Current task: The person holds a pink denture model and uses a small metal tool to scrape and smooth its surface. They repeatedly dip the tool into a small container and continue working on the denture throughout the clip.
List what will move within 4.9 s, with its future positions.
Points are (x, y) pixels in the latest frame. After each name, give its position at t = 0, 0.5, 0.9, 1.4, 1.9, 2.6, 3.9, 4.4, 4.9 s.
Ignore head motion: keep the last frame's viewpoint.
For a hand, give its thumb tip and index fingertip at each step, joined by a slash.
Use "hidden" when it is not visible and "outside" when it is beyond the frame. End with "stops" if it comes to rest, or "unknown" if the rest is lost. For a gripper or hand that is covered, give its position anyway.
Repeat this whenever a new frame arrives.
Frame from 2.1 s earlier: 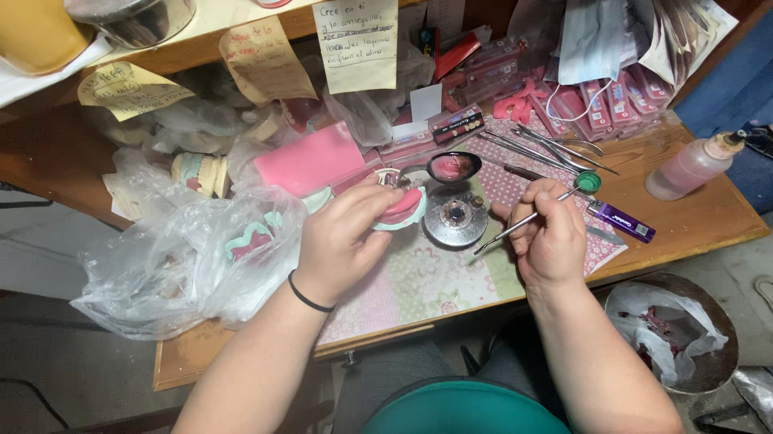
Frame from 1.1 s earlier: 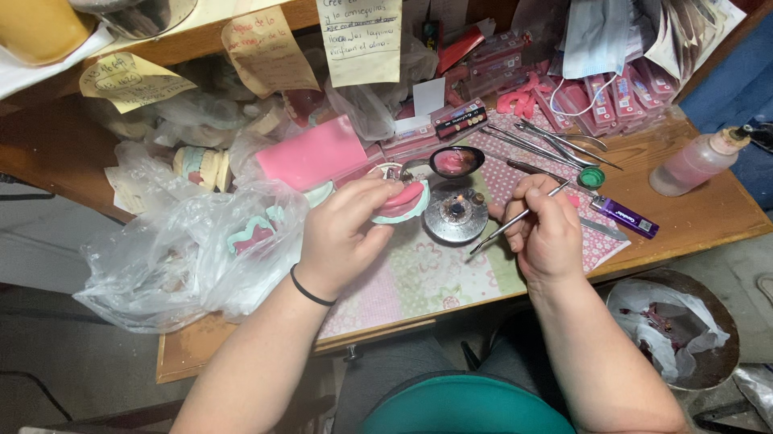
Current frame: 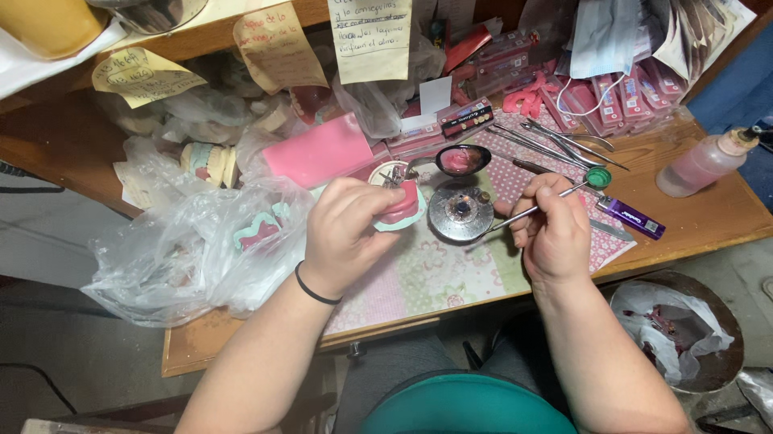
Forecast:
pink wax denture on a green cast: (399, 205) (393, 214) (399, 219) (403, 223) (408, 229) (410, 229) (413, 220) stops
long double-ended metal wax spatula: (527, 212) (546, 196) (546, 173) (550, 187) (498, 221) (530, 195) (503, 219) (536, 186) (545, 168)
left hand: (410, 225)/(404, 197) (413, 227)/(407, 199) (417, 233)/(412, 203) (423, 241)/(413, 212) (432, 250)/(421, 218) (430, 253)/(417, 219) (418, 238)/(420, 212) stops
right hand: (543, 188)/(531, 189) (566, 182)/(548, 185) (559, 162)/(545, 165) (566, 176)/(546, 178) (515, 207)/(501, 215) (558, 180)/(536, 185) (516, 208)/(501, 213) (553, 175)/(533, 181) (564, 159)/(549, 160)

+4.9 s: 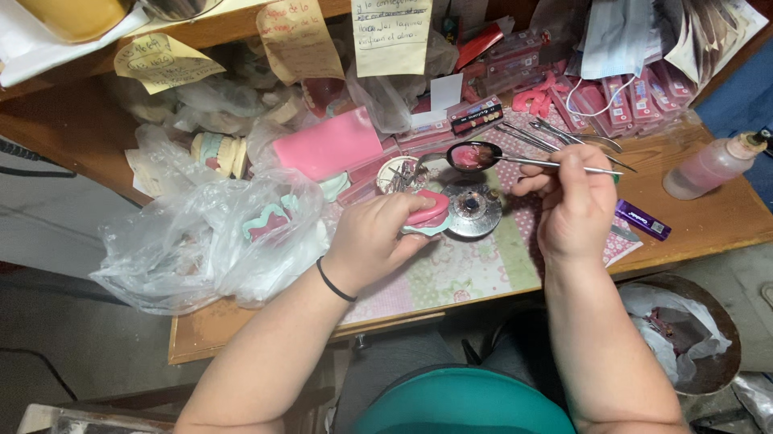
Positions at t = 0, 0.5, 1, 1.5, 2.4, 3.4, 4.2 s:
long double-ended metal wax spatula: (556, 165) (491, 217) (495, 219) (552, 163) (484, 222) (519, 201) (548, 162)
right hand: (576, 157)/(560, 157) (505, 207)/(493, 212) (508, 208)/(494, 215) (570, 152)/(556, 156) (502, 213)/(485, 218) (544, 186)/(528, 192) (566, 152)/(554, 154)

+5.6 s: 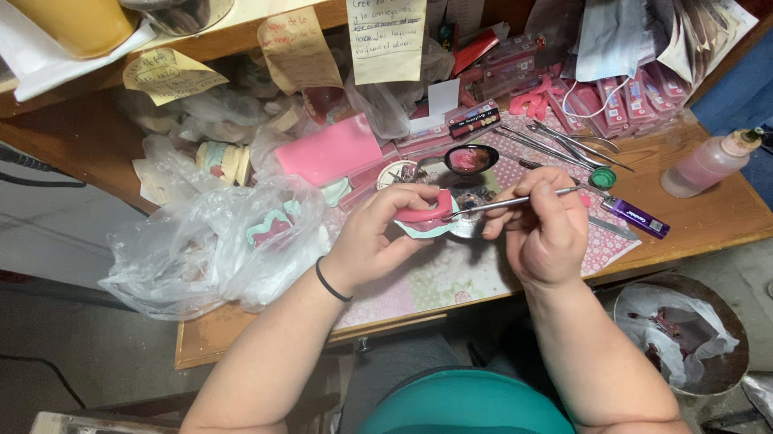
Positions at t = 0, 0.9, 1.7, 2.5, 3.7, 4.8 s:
pink wax denture on a green cast: (426, 215) (422, 217) (431, 217) (433, 217) (432, 210) (401, 245)
long double-ended metal wax spatula: (512, 201) (542, 166) (517, 202) (559, 162) (538, 220) (542, 224)
left hand: (436, 239)/(425, 211) (426, 235)/(437, 203) (432, 241)/(428, 211) (429, 239)/(420, 215) (427, 232)/(420, 209) (392, 269)/(389, 249)
right hand: (544, 184)/(526, 190) (556, 153)/(546, 157) (549, 184)/(529, 192) (575, 150)/(567, 147) (546, 226)/(538, 216) (409, 273)/(426, 214)

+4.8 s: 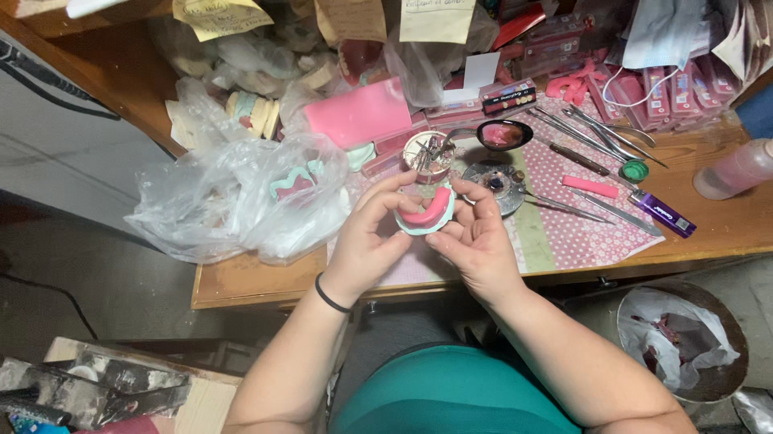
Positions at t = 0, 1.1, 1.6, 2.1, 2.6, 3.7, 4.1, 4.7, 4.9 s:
flat metal carving knife: (617, 212) (617, 212) (617, 212) (617, 212) (617, 212) hidden hidden (460, 205) (457, 205)
left hand: (414, 231)/(415, 210) (428, 243)/(417, 190) (422, 253)/(442, 175) (433, 258)/(463, 193) (445, 248)/(455, 178) (429, 236)/(450, 173) (425, 249)/(442, 193) (424, 244)/(441, 187) (424, 242)/(440, 186)
right hand: (429, 238)/(453, 183) (442, 234)/(459, 188) (453, 235)/(469, 184) (453, 234)/(481, 173) (461, 229)/(491, 175) (627, 232)/(625, 212) (561, 223)/(552, 197) (469, 223)/(463, 214) (471, 223)/(460, 216)

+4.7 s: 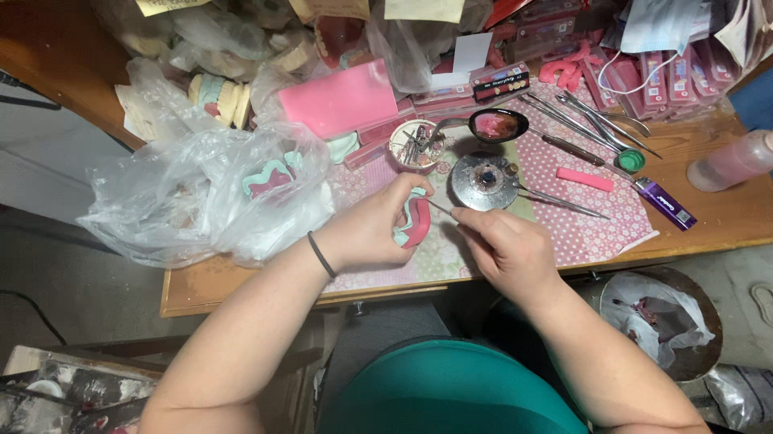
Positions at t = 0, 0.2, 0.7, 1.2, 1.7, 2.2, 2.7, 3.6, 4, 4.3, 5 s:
flat metal carving knife: (452, 213) (449, 214) (449, 213) (448, 214) (448, 215) (447, 217) (447, 222) (409, 209) (393, 215) hidden hidden
right hand: (459, 226)/(453, 217) (461, 225)/(450, 219) (461, 225)/(447, 215) (461, 225)/(449, 217) (459, 226)/(447, 218) (457, 228)/(447, 221) (456, 233)/(448, 224) (430, 219)/(420, 214) (429, 206)/(421, 209) (509, 133)/(515, 118) (523, 211)/(519, 198)

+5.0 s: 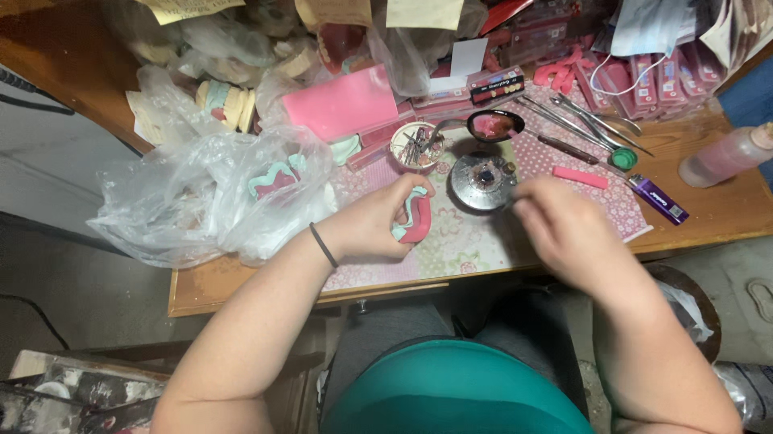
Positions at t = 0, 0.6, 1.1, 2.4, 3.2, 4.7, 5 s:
flat metal carving knife: hidden (442, 214) (441, 223) (442, 225) (442, 235) (443, 244) (443, 247)
right hand: (520, 209)/(516, 196) (473, 230)/(451, 218) (475, 240)/(451, 225) (475, 241)/(454, 224) (465, 248)/(450, 236) (459, 249)/(445, 241) (464, 253)/(447, 245)

